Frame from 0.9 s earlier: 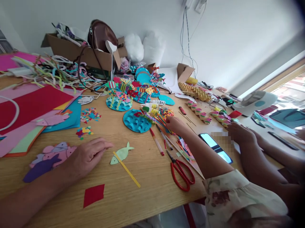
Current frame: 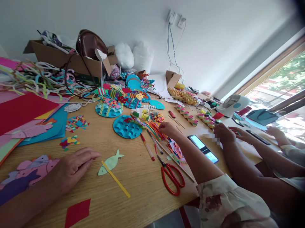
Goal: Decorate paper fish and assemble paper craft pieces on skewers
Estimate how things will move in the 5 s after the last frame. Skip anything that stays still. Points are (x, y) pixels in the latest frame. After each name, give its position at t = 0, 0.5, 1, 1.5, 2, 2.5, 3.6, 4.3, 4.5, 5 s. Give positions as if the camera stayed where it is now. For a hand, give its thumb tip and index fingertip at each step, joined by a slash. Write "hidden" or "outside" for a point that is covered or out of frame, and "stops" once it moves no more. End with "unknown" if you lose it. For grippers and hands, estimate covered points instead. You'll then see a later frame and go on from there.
blue paper strip: hidden hidden hidden hidden hidden hidden (160, 109) (138, 142) (128, 159) (125, 163)
left hand: (91, 158)/(100, 158) (91, 159)/(100, 157) (91, 158)/(100, 157) (91, 158)/(100, 159) (92, 159)/(101, 159) (91, 159)/(101, 159) (90, 157)/(99, 154) (132, 157)/(122, 168) (129, 157)/(121, 166) (121, 156)/(116, 161)
right hand: (162, 131)/(159, 132) (162, 131)/(159, 132) (158, 130)/(155, 131) (154, 130)/(152, 131) (147, 127)/(147, 126) (150, 125)/(150, 127) (164, 114)/(164, 113) (132, 157)/(132, 164) (130, 161)/(129, 163) (131, 177)/(132, 173)

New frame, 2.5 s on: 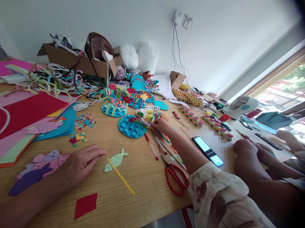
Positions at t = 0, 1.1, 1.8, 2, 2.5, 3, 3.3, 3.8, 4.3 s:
blue paper strip: hidden (165, 110) (144, 141) (133, 156) (130, 160) (153, 142) (161, 135) hidden hidden
left hand: (98, 156)/(107, 156) (98, 154)/(105, 151) (138, 155)/(128, 165) (135, 155)/(127, 163) (127, 154)/(122, 159) (125, 155)/(121, 157) (120, 162)/(114, 167) (108, 153)/(107, 156) (106, 151)/(105, 153)
right hand: (154, 126)/(153, 127) (168, 114)/(169, 113) (137, 155)/(137, 162) (135, 159)/(134, 161) (136, 174)/(137, 170) (159, 150)/(158, 153) (168, 141)/(166, 145) (166, 132)/(165, 133) (168, 133)/(166, 133)

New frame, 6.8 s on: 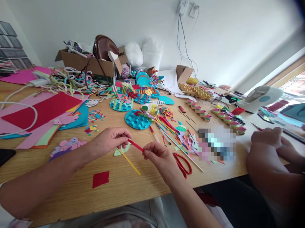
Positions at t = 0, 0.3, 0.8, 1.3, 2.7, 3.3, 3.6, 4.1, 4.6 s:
red paper strip: (136, 146) (132, 149) (127, 151) (126, 153) (135, 148) (132, 164) (133, 138) (132, 145) (127, 149)
left hand: (130, 140)/(131, 140) (124, 141)/(122, 144) (119, 141)/(118, 144) (118, 142)/(116, 145) (129, 136)/(125, 140) (140, 143)/(134, 147) (134, 145)/(132, 145) (127, 137)/(125, 142) (120, 140)/(118, 144)
right hand: (143, 151)/(144, 152) (140, 155)/(140, 157) (137, 158)/(132, 161) (135, 158)/(129, 162) (144, 153)/(140, 146) (134, 153)/(131, 154) (141, 146)/(141, 151) (138, 152)/(139, 154) (135, 157)/(130, 160)

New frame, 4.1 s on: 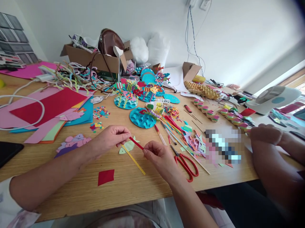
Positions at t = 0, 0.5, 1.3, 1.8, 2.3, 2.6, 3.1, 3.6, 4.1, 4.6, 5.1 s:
long wooden skewer: (189, 152) (189, 152) (189, 152) (189, 152) (189, 152) (189, 152) (189, 152) (189, 152) (189, 152) (184, 146) (192, 158)
red paper strip: (137, 144) (132, 148) (131, 152) (130, 152) (130, 152) (130, 152) (130, 152) (130, 152) (131, 152) (132, 155) (132, 155)
left hand: (133, 136)/(130, 140) (125, 139)/(123, 142) (124, 140)/(121, 143) stops
right hand: (143, 151)/(144, 154) (140, 157)/(135, 159) (137, 159)/(133, 161) (137, 159)/(132, 162) (137, 159)/(133, 162) (137, 159)/(133, 163) (137, 159)/(133, 162) (137, 159)/(133, 162) (138, 160)/(134, 163) (184, 146)/(183, 148) (190, 147)/(188, 151)

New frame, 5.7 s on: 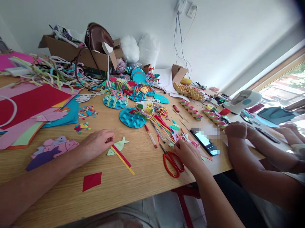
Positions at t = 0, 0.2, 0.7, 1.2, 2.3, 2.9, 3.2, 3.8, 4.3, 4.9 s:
long wooden skewer: (178, 149) (182, 147) (187, 146) (165, 132) (122, 131) (134, 142) (136, 141) (130, 139) (140, 144) (127, 137)
right hand: (178, 145)/(177, 149) (180, 143)/(178, 141) (183, 137)/(180, 140) (155, 135)/(151, 138) (116, 138)/(113, 143) (125, 146)/(120, 151) (126, 145)/(121, 150) (122, 142)/(119, 148) (129, 148)/(125, 154) (120, 140)/(116, 147)

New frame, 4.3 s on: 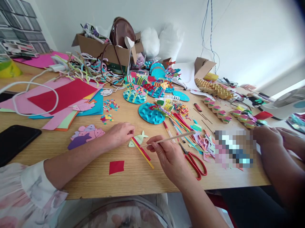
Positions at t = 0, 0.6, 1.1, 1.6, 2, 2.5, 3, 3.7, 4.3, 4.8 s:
long wooden skewer: (167, 139) (153, 131) (161, 136) (166, 141) (204, 166) (215, 164) (210, 158) (206, 160) stops
red paper strip: (141, 148) (142, 149) (141, 149) (141, 148) (140, 148) (141, 148) (141, 147) (140, 147) (143, 150) (145, 154)
left hand: (131, 135)/(131, 137) (131, 135)/(131, 138) (131, 135)/(131, 137) (131, 134)/(131, 137) (131, 134)/(130, 138) (133, 134)/(130, 137) (132, 135)/(129, 137) (131, 134)/(131, 136) (137, 147)/(139, 152) (141, 155)/(144, 158)
right hand: (153, 142)/(148, 147) (143, 134)/(139, 140) (148, 139)/(143, 144) (152, 143)/(146, 148) (179, 155)/(171, 151) (210, 153)/(199, 149) (203, 152)/(197, 149) (143, 149)/(139, 151) (157, 168)/(154, 169) (155, 165)/(152, 168)

